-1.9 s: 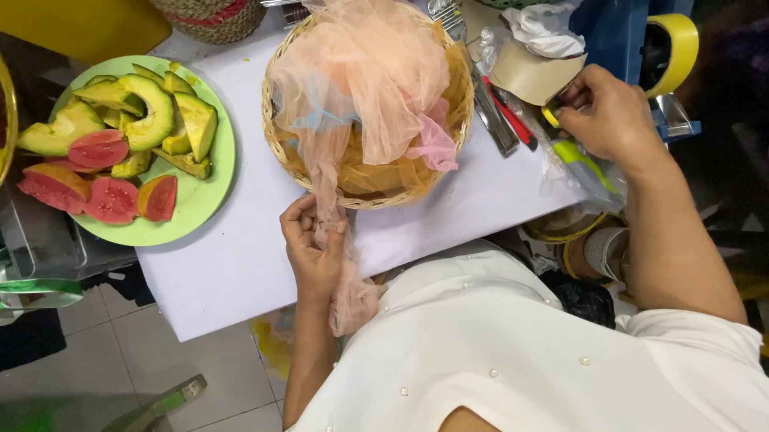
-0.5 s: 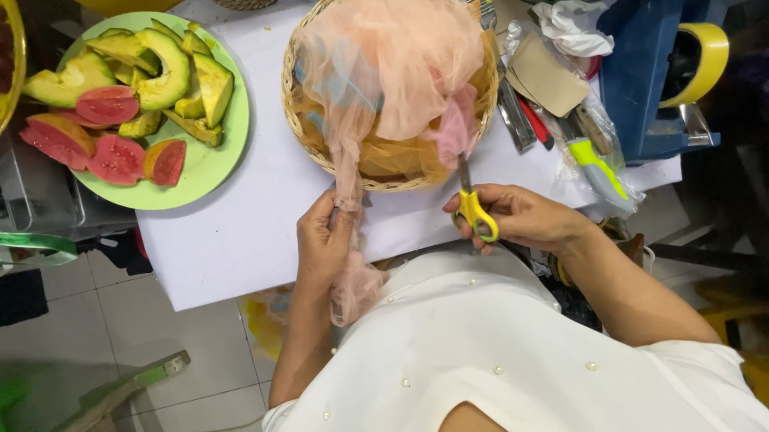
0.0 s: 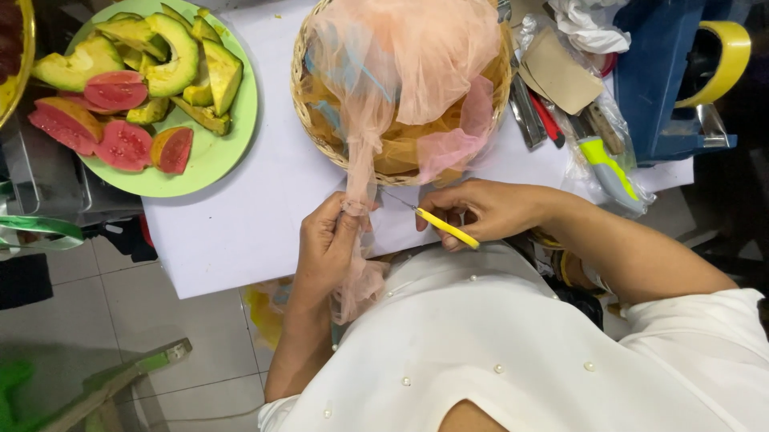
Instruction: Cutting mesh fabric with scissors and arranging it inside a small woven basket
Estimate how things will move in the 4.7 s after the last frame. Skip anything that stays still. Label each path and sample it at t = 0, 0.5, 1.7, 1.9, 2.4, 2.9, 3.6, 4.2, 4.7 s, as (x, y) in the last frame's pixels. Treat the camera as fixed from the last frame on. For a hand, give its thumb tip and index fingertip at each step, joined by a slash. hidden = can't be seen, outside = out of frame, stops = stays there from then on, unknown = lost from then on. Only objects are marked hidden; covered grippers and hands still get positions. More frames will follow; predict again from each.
yellow-handled scissors: (435, 221) (406, 213) (399, 222) (396, 217) (549, 178) (580, 74) stops
peach mesh fabric: (402, 62) (406, 68) (402, 69) (400, 68) (399, 52) (399, 52) (399, 52) (392, 66) (385, 73)
small bunch of peach mesh: (357, 283) (354, 284) (350, 285) (349, 285) (336, 311) (278, 335) hidden hidden hidden
left hand: (357, 201)/(376, 209) (355, 204)/(374, 215) (371, 223)/(365, 247) (366, 219)/(366, 246) (351, 294)/(338, 319) (322, 329)/(324, 322) (363, 257)/(374, 243) (336, 92)/(347, 81) (348, 82)/(315, 49)
right hand: (437, 241)/(421, 227) (411, 240)/(401, 225) (405, 254)/(390, 234) (412, 248)/(393, 232) (551, 224)/(523, 187) (560, 98)/(602, 70) (493, 69)/outside (419, 93)/(421, 60) (428, 90)/(434, 16)

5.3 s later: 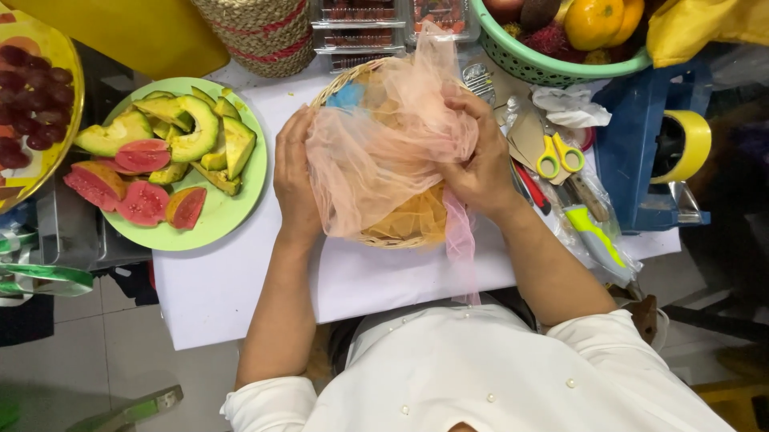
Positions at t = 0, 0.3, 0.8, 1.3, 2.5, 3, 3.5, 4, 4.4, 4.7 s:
peach mesh fabric: (387, 150) (381, 147) (374, 156) (369, 161) (377, 145) (363, 147) (374, 143) (365, 137) (360, 144) (376, 135)
pink mesh strip: (460, 234) (464, 229) (465, 220) (428, 193) hidden hidden (426, 200) stops
left hand: (335, 145)/(307, 113) (335, 143)/(304, 118) (328, 144)/(309, 141) (319, 169)/(333, 144) (366, 199)/(336, 133) (325, 194)/(311, 126) (365, 204)/(332, 128) (363, 206)/(333, 127) (361, 204)/(320, 123) (366, 160)/(355, 96)
right hand: (433, 148)/(450, 103) (419, 188)/(432, 113) (453, 243)/(418, 140) (413, 185)/(412, 120) (387, 220)/(376, 139) (376, 221)/(345, 176) (392, 224)/(365, 134) (379, 170)/(366, 102) (369, 146)/(362, 107) (377, 136)/(361, 99)

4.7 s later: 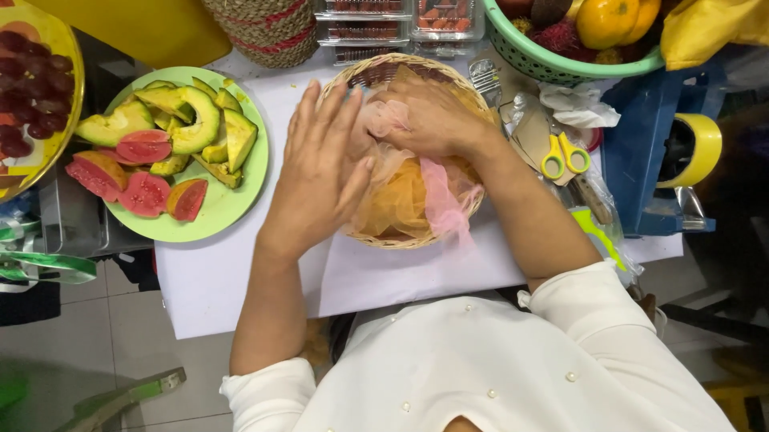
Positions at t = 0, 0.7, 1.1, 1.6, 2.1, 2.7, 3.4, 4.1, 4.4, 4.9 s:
peach mesh fabric: (380, 132) (389, 102) (398, 94) (392, 89) (376, 99) (371, 92) (355, 105) (378, 95) (379, 93) (379, 88)
pink mesh strip: (445, 202) (445, 202) (445, 202) (394, 160) (420, 191) (451, 146) (438, 153) (398, 187) (384, 153) (383, 161)
left hand: (369, 159)/(360, 94) (387, 152)/(387, 97) (413, 157)/(371, 92) (372, 145)/(364, 91) (390, 154)/(358, 88) (397, 150)/(376, 91) (398, 154)/(353, 91) (388, 145)/(361, 89) (396, 143)/(359, 83) (389, 130)/(357, 84)
right hand: (381, 133)/(365, 94) (392, 115)/(391, 82) (420, 151)/(444, 90) (403, 148)/(406, 87) (391, 125)/(377, 78) (391, 83)/(384, 71) (378, 107)/(374, 105) (414, 223)/(411, 198) (391, 185)/(399, 189) (404, 226)/(399, 227)

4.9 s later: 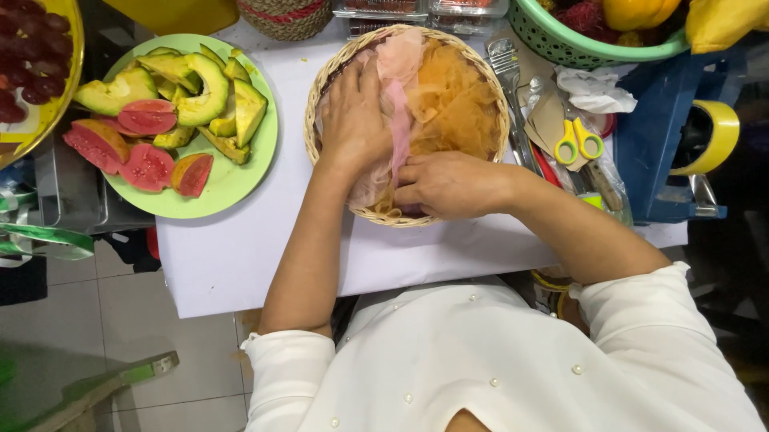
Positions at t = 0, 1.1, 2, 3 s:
peach mesh fabric: (396, 62) (373, 93) (392, 76) (402, 59)
pink mesh strip: (399, 138) (403, 164) (403, 166) (411, 155)
left hand: (404, 107)/(373, 58) (344, 178)/(354, 109) (379, 127)/(363, 78) (368, 126)/(369, 73)
right hand: (417, 205)/(412, 206) (396, 177)/(380, 82) (396, 168)/(392, 85) (419, 121)/(438, 69)

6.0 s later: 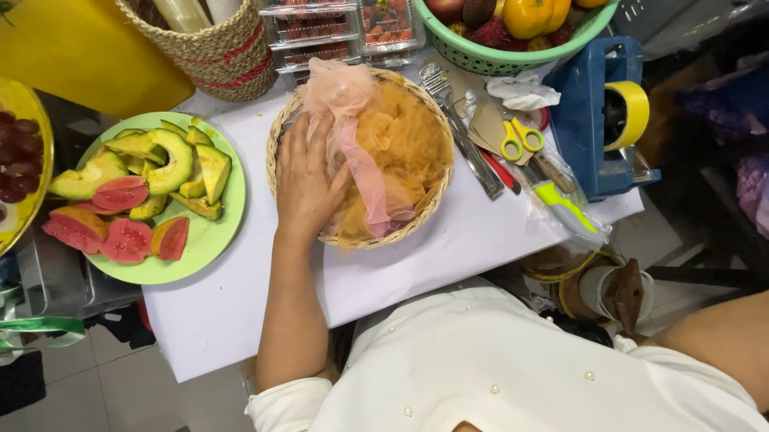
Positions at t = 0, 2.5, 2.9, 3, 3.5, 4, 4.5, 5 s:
peach mesh fabric: (336, 94) (335, 102) (337, 99) (334, 97) (337, 95) (323, 108) (330, 131) (327, 122)
yellow cloth: hidden (696, 59) (681, 68) stops
left hand: (351, 164)/(330, 117) (344, 173)/(326, 126) (348, 169)/(325, 123) (350, 167)/(326, 121) (352, 166)/(329, 121) (347, 174)/(311, 120) (353, 177)/(314, 117) (342, 164)/(307, 110)

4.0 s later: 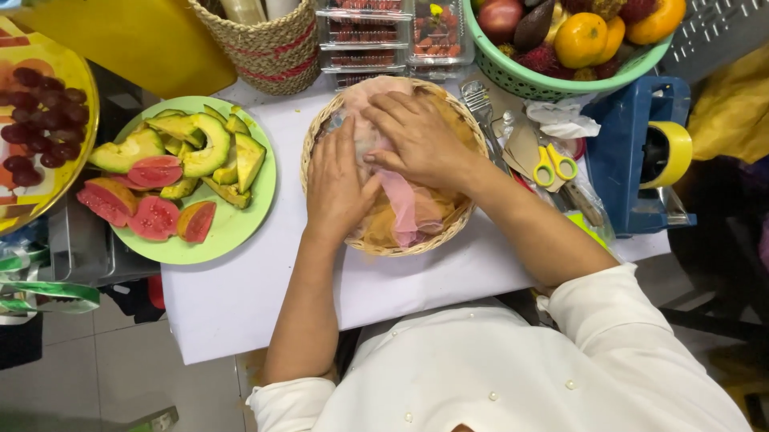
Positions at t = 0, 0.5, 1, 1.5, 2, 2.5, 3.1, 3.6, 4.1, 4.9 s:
peach mesh fabric: (367, 106) (368, 129) (367, 120) (370, 115) (373, 107) (354, 139) stops
plastic bag of mesh scraps: hidden hidden hidden hidden hidden (304, 382) (281, 377) (306, 378) (284, 378) (276, 378)
left hand: (379, 174)/(351, 116) (385, 178)/(356, 113) (375, 163)/(348, 106) (387, 153)/(350, 98) (377, 164)/(350, 104) (172, 325)/(139, 326) (326, 352)/(304, 351) (270, 354)/(268, 348) (322, 334)/(328, 337) (318, 343)/(320, 345)
right hand: (365, 156)/(363, 107) (375, 163)/(366, 121) (361, 144)/(364, 92) (381, 137)/(388, 89) (375, 201)/(358, 120) stops

